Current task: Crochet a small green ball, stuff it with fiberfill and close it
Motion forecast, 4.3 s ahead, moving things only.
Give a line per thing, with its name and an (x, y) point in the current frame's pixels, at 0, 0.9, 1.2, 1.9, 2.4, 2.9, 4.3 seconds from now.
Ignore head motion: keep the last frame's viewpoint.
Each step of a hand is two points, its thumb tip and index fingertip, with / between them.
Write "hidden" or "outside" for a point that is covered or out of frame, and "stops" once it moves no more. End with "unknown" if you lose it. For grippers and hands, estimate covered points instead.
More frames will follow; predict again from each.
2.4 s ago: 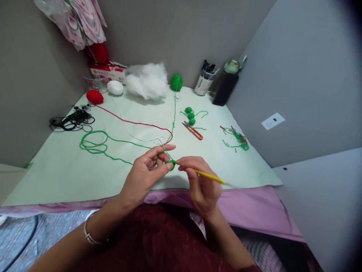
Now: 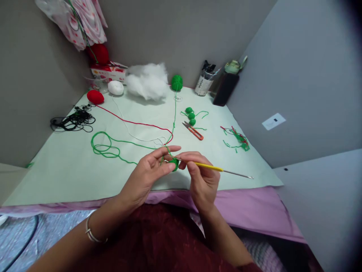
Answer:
yellow-handled crochet hook: (208, 167) (208, 155) (212, 168) (209, 164) (207, 162) (210, 155) (209, 160)
right hand: (188, 160)/(180, 159) (196, 154)/(187, 157) (190, 164)/(180, 161) (185, 160)/(177, 159) (190, 157)/(184, 156) (197, 154)/(188, 157) (190, 156)/(183, 156)

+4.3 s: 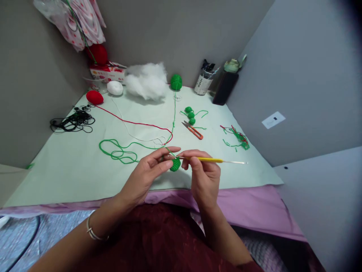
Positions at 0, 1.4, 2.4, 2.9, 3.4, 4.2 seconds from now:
yellow-handled crochet hook: (208, 159) (188, 190) (211, 169) (214, 174) (200, 165) (153, 145)
small green crochet piece: (175, 164) (172, 164) (167, 160) (166, 159) (172, 167) (125, 147)
left hand: (176, 161)/(179, 149) (177, 160)/(180, 147) (172, 160)/(174, 147) (172, 157)/(175, 145) (177, 161)/(177, 149) (128, 130)/(128, 140)
right hand: (190, 155)/(183, 155) (177, 169)/(172, 162) (190, 164)/(181, 161) (190, 165)/(182, 161) (180, 161)/(173, 161) (133, 111)/(127, 110)

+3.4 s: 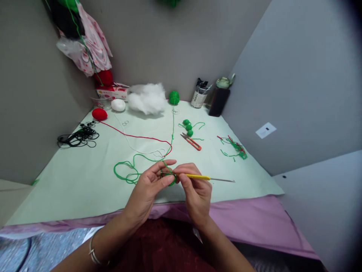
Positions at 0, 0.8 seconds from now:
yellow-handled crochet hook: (198, 177) (154, 159)
small green crochet piece: (172, 179) (128, 161)
left hand: (176, 173)/(176, 162) (131, 146)/(131, 154)
right hand: (179, 173)/(172, 173) (135, 126)/(130, 125)

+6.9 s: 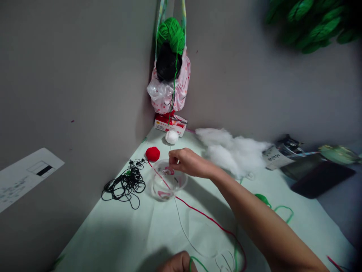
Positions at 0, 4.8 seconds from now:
clear plastic container: (167, 180) (156, 139)
right hand: (174, 165)/(174, 166) (141, 175)/(138, 178)

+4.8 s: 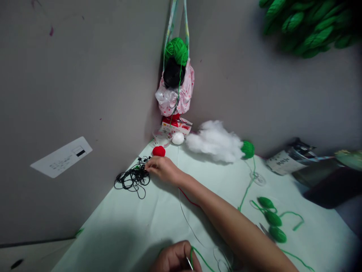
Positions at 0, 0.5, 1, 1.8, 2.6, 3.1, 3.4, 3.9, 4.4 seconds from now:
right hand: (148, 169)/(145, 172) (185, 168)/(180, 166) (269, 169)/(267, 164) unknown

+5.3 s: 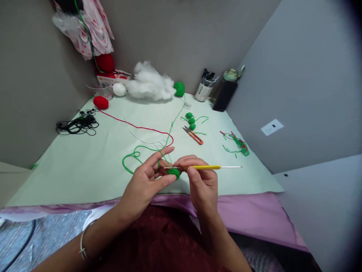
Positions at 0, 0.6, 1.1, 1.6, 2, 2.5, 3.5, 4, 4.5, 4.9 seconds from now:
yellow-handled crochet hook: (206, 167) (214, 162) (215, 182) (216, 182) (212, 183) (210, 175) (206, 166) (206, 166) (212, 172) (218, 179)
left hand: (179, 173)/(173, 147) (177, 172)/(177, 154) (170, 176)/(172, 155) (174, 177)/(175, 156) (167, 173)/(171, 150) (177, 176)/(175, 154) (174, 170)/(176, 155) (172, 169)/(175, 155) (172, 168)/(172, 156) (175, 167)/(175, 151)
right hand: (187, 166)/(180, 166) (199, 161)/(190, 163) (191, 180)/(182, 178) (191, 181)/(183, 179) (188, 182)/(180, 180) (189, 172)/(182, 170) (191, 163)/(183, 163) (191, 164)/(185, 165) (192, 170)/(182, 169) (191, 172)/(184, 168)

